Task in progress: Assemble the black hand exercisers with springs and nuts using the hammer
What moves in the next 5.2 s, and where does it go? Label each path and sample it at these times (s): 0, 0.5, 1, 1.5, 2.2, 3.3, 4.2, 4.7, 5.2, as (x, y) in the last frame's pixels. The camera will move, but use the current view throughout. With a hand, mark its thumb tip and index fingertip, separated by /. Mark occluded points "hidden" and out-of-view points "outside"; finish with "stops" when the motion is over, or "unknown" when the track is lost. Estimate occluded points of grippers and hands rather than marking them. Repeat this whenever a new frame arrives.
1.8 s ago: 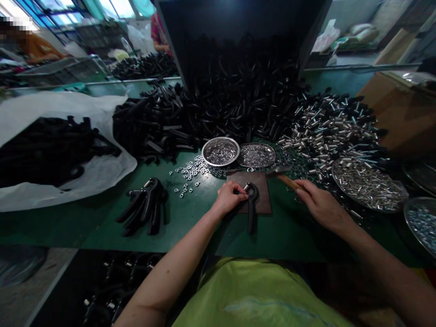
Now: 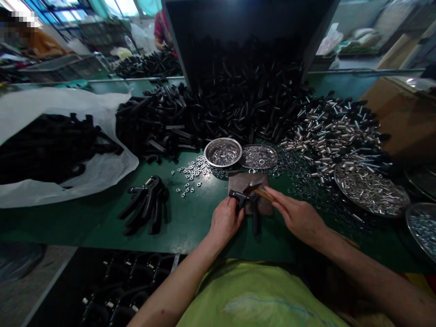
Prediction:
wooden-handled hammer: (271, 198) (301, 200) (308, 205) (327, 214) stops
black hand exerciser: (250, 204) (211, 190) (153, 197) (142, 202) stops
black exerciser handle: hidden hidden hidden hidden (189, 105) (211, 197) (246, 205) stops
metal spring: hidden hidden hidden hidden hidden (249, 205) (255, 198) (260, 196) (257, 192)
left hand: (241, 210)/(239, 208) (203, 195)/(199, 196) (153, 179)/(150, 175) (233, 131)/(228, 132) (177, 97)/(180, 99) (241, 203)/(238, 197) (259, 207)/(253, 205) stops
right hand: (274, 205)/(263, 189) (295, 198)/(293, 184) (300, 204)/(298, 195) (297, 161)/(293, 159) (284, 141)/(286, 139) (247, 207)/(246, 202) (253, 200)/(250, 194) (257, 199)/(255, 193) (253, 195)/(251, 190)

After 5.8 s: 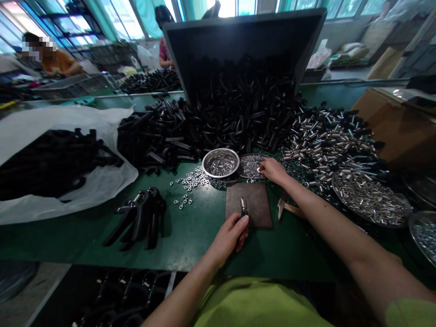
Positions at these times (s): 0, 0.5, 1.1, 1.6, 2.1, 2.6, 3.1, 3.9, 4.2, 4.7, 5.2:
black exerciser handle: (242, 227) (241, 219) (242, 220) (234, 218) (234, 222) (232, 221) (229, 205) (240, 213) (240, 213) stops
metal spring: (243, 204) (239, 196) (253, 204) (238, 197) (232, 197) (229, 197) (233, 190) (248, 202) stops
adjusting screw with black knob: hidden hidden hidden hidden (266, 196) (241, 210) (243, 207) hidden hidden hidden hidden
left hand: (248, 217)/(247, 227) (239, 196)/(249, 215) (249, 207)/(249, 219) (233, 196)/(244, 207) (234, 197)/(236, 211) (235, 202)/(237, 212) (239, 203)/(231, 201) (249, 225)/(240, 206) (248, 224)/(239, 206) (248, 223)/(238, 208) (250, 224)/(247, 204)
right hand: (262, 171)/(261, 173) (245, 200)/(243, 201) (275, 175)/(273, 176) (308, 161)/(306, 164) (268, 197)/(264, 190) (244, 209)/(239, 204) (244, 202)/(242, 204) (222, 161)/(221, 162) (233, 176)/(231, 178) (241, 209)/(237, 208) (252, 167)/(250, 167)

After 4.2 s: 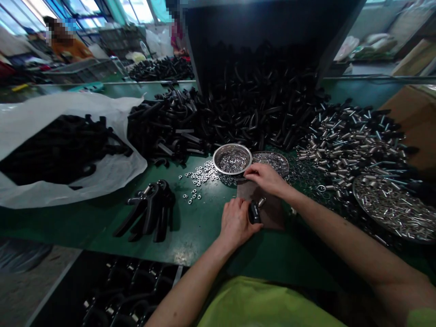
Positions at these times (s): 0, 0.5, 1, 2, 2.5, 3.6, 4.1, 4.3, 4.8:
wooden-handled hammer: (294, 211) (294, 211) (294, 211) (294, 211) (294, 211) (348, 239) (297, 222) (314, 201) (345, 233)
black exerciser handle: (252, 213) (251, 216) (255, 216) (244, 207) (250, 224) (254, 213) (253, 213) (254, 212) (251, 208)
metal spring: (262, 203) (262, 202) (262, 202) (259, 198) (253, 195) (264, 203) (263, 202) (263, 201) (258, 195)
adjusting screw with black knob: hidden hidden hidden (250, 201) (241, 204) (259, 217) (259, 216) (259, 216) hidden
left hand: (260, 226)/(251, 206) (260, 225)/(250, 208) (263, 226)/(260, 205) (254, 207)/(248, 195) (237, 198)/(252, 205) (263, 227)/(254, 207) (263, 227)/(253, 206) (263, 226)/(253, 206) (265, 217)/(250, 201)
right hand: (247, 174)/(244, 176) (253, 209)/(249, 208) (265, 166)/(263, 165) (269, 169)/(266, 170) (259, 201)/(259, 204) (313, 224)/(319, 221) (294, 217)/(282, 202) (303, 214)/(290, 195) (311, 216)/(308, 202)

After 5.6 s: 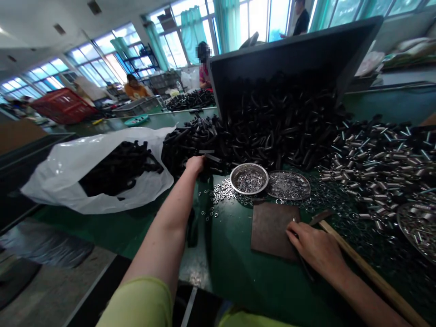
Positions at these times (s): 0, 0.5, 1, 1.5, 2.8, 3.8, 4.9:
black exerciser handle: (305, 262) (303, 257) (290, 272) (297, 291) (285, 275) (278, 257) (277, 253)
metal spring: (294, 222) (292, 221) (286, 219) (288, 228) hidden (274, 225) (271, 224)
adjusting screw with black knob: hidden hidden hidden (316, 258) hidden (288, 239) hidden
black hooked exerciser handle: (206, 158) (209, 147) (258, 241) (265, 245) (264, 241) (257, 244) (257, 241)
left hand: (205, 164)/(208, 161) (213, 151)/(213, 152) (289, 249)/(272, 227) (313, 286)/(282, 236) (286, 268)/(272, 224) unknown
right hand: (290, 231)/(292, 233) (292, 230)/(291, 231) (299, 238)/(290, 237) (297, 254)/(292, 258) (273, 239)/(275, 242) (253, 179)/(252, 178) (277, 220)/(269, 220)

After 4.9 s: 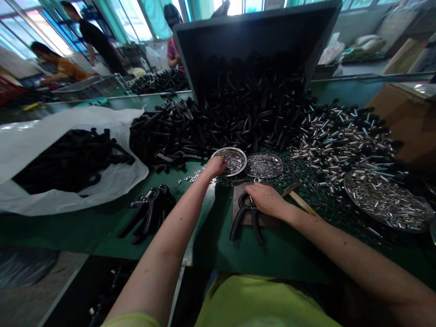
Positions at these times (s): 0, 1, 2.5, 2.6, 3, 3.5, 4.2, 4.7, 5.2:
wooden-handled hammer: (310, 210) (336, 225) (346, 245) (335, 230) (307, 231) (350, 230) (308, 198) (308, 198) (320, 209)
black exerciser handle: (256, 224) (256, 225) (252, 220) (254, 229) (253, 229) (242, 214) stops
adjusting screw with black knob: hidden (264, 211) (262, 203) (266, 215) (254, 208) (240, 199) hidden hidden hidden
black hooked exerciser handle: (238, 217) (245, 205) (244, 202) (244, 205) (244, 206) (260, 210) (260, 218) stops
left hand: (225, 166)/(226, 166) (248, 207)/(249, 208) (244, 213)/(248, 203) (245, 214)/(249, 206) (243, 215)/(245, 206) (261, 222)/(259, 213) unknown
right hand: (254, 195)/(248, 196) (306, 205)/(302, 198) (316, 227)/(309, 211) (314, 223)/(308, 207) (282, 226)/(269, 210) (303, 210)/(298, 203) (263, 161)/(261, 164) (272, 163)/(268, 161) (260, 191)/(259, 192)

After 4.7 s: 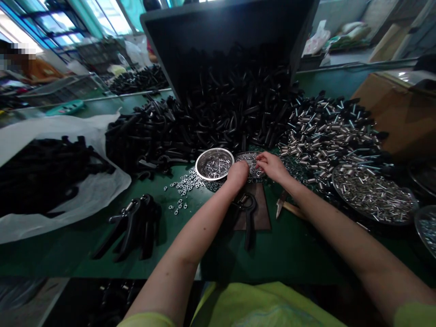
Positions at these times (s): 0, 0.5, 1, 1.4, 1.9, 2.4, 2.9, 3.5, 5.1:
wooden-handled hammer: (296, 212) (308, 219) (318, 226) (325, 230) (282, 201) (264, 207) (285, 204) (277, 207) (275, 216)
black exerciser handle: (233, 214) (233, 214) (229, 221) (231, 219) (233, 221) (237, 223) (236, 219) (238, 220) (233, 221)
left hand: (244, 168)/(245, 167) (241, 185)/(236, 189) (247, 210)/(243, 207) (247, 210)/(242, 208) (248, 206)/(243, 205) (249, 206)/(245, 206) (247, 202)/(242, 203) (251, 207)/(246, 206) (251, 211)/(245, 200)
right hand: (259, 163)/(256, 161) (248, 194)/(247, 194) (248, 195)/(246, 190) (304, 222)/(307, 215) (289, 201)/(280, 181) (272, 203)/(263, 191) (291, 199)/(283, 188) (287, 204)/(278, 193) (285, 213)/(276, 201)

